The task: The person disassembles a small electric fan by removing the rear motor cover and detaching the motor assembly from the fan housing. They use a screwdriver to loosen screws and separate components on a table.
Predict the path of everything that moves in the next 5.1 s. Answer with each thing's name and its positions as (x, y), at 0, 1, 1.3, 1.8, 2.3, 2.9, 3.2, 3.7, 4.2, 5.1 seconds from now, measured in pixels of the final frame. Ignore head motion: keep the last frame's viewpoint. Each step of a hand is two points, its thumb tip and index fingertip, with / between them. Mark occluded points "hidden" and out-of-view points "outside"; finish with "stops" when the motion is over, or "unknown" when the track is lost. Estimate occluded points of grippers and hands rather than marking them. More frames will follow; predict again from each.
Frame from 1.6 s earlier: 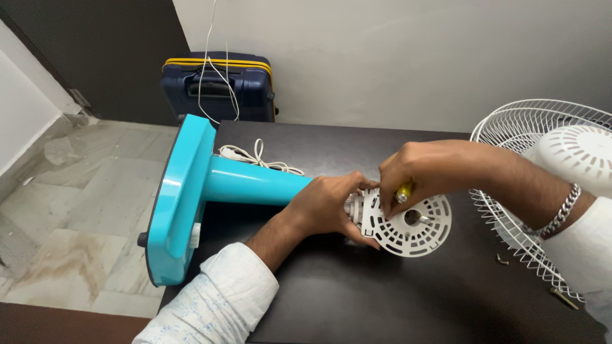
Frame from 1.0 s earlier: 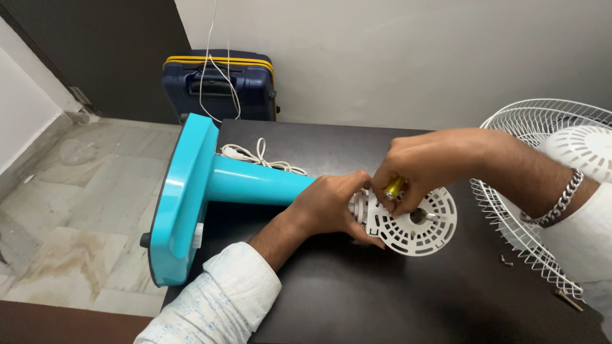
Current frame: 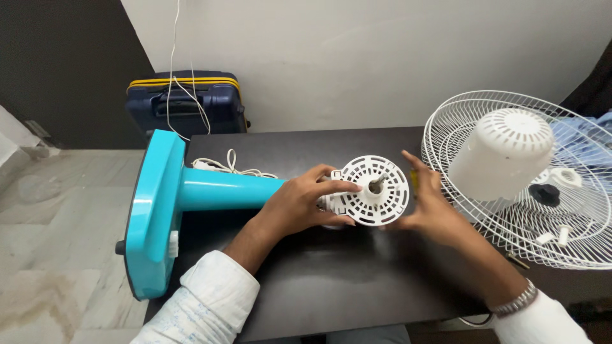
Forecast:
left hand: (349, 224)/(360, 187) (352, 203)/(350, 196) (352, 205)/(349, 198) (348, 197)/(343, 193) (351, 203)/(343, 198) (348, 204)/(343, 198) (350, 202)/(347, 196) (348, 205)/(344, 206) (350, 205)/(342, 208) (352, 228)/(345, 167)
right hand: (382, 233)/(405, 153) (363, 217)/(376, 174) (362, 216)/(376, 173) (362, 217)/(374, 174) (362, 215)/(373, 175) (363, 215)/(374, 174) (363, 214)/(373, 176) (366, 212)/(373, 176) (366, 211)/(374, 179) (365, 217)/(381, 167)

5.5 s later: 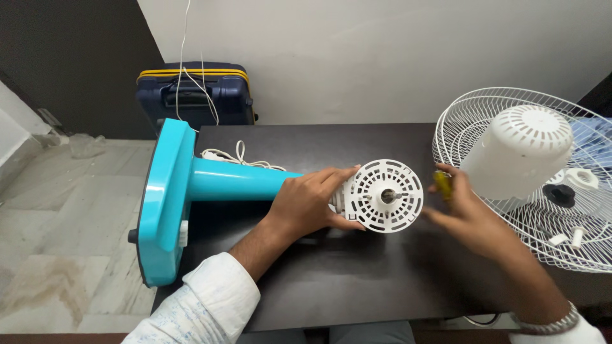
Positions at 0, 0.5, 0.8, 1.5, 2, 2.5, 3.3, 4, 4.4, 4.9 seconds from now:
yellow-handled screwdriver: (443, 185) (478, 232) (438, 223) (484, 199) (430, 198) (480, 197) (428, 243) (408, 193) (400, 182) (397, 189)
left hand: (361, 227)/(355, 165) (362, 224)/(372, 185) (362, 224)/(371, 189) (362, 222)/(368, 188) (360, 223)/(369, 188) (361, 225)/(358, 169) (364, 224)/(359, 177) (366, 222)/(361, 176) (365, 222)/(360, 175) (364, 223)/(368, 181)
right hand: (422, 211)/(439, 166) (468, 240)/(480, 221) (434, 235)/(447, 216) (485, 190)/(473, 194) (382, 232)/(419, 184) (462, 194)/(454, 183) (418, 247)/(429, 228) (414, 222)/(399, 191) (395, 211)/(389, 184) (402, 214)/(393, 188)

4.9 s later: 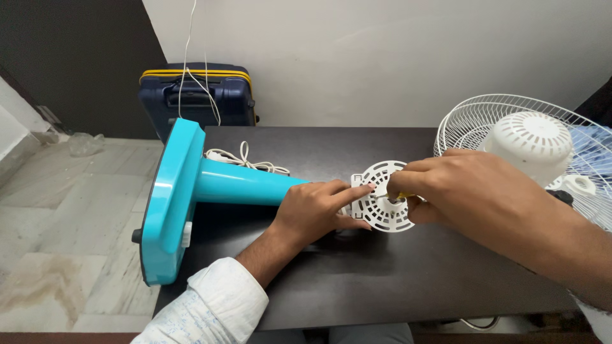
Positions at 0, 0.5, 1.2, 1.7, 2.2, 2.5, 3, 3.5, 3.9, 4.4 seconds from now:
right hand: (408, 219)/(399, 193) (412, 222)/(401, 189) (406, 214)/(396, 186) (402, 215)/(395, 193) (403, 217)/(400, 190) (405, 211)/(400, 179) (402, 215)/(399, 189) (402, 216)/(399, 189) (406, 215)/(400, 185) (405, 218)/(403, 189)

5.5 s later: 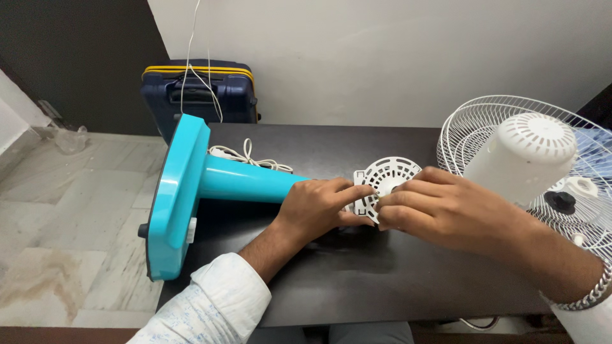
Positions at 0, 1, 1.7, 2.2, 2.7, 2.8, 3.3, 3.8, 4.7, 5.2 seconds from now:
yellow-handled screwdriver: hidden (396, 192) (396, 195) (403, 192) (488, 160) (461, 176) hidden hidden hidden hidden
left hand: (371, 225)/(368, 191) (371, 224)/(369, 190) (372, 223)/(370, 191) (373, 223)/(366, 176) (372, 224)/(363, 164) (372, 224)/(362, 164) (369, 222)/(372, 190) (371, 225)/(380, 194) (385, 196)/(376, 188) (377, 204)/(382, 190)
right hand: (398, 230)/(384, 213) (395, 207)/(401, 184) (399, 212)/(400, 188) (415, 202)/(420, 186) (438, 199)/(445, 165) (419, 226)/(427, 173) (378, 210)/(396, 174) (381, 209)/(393, 171) (381, 205)/(390, 179) (383, 206)/(390, 179)

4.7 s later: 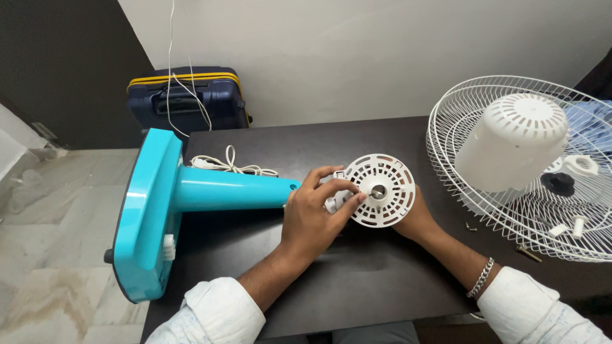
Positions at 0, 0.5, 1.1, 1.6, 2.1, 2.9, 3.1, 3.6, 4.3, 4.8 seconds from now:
left hand: (363, 196)/(354, 189) (357, 205)/(361, 190) (357, 202)/(358, 191) (361, 201)/(356, 193) (359, 203)/(353, 194) (359, 200)/(357, 193) (359, 203)/(355, 195) (349, 179)/(349, 169) (370, 166)/(375, 160) (363, 168)/(365, 162)
right hand: (369, 203)/(375, 175) (370, 204)/(375, 175) (369, 203)/(374, 173) (370, 204)/(374, 177) (369, 204)/(374, 173) (369, 204)/(372, 179) (368, 205)/(373, 170) (368, 204)/(375, 169) (365, 207)/(373, 171) (367, 207)/(387, 165)

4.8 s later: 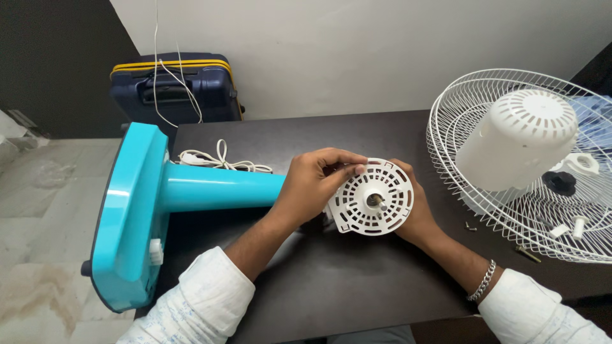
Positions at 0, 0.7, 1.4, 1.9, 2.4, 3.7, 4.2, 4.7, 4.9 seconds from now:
left hand: (361, 169)/(363, 163) (362, 175)/(366, 163) (361, 181)/(368, 171) (351, 181)/(364, 174) (355, 182)/(369, 172) (367, 185)/(364, 177) (366, 185)/(365, 177) (363, 186)/(364, 177) (368, 184)/(363, 174)

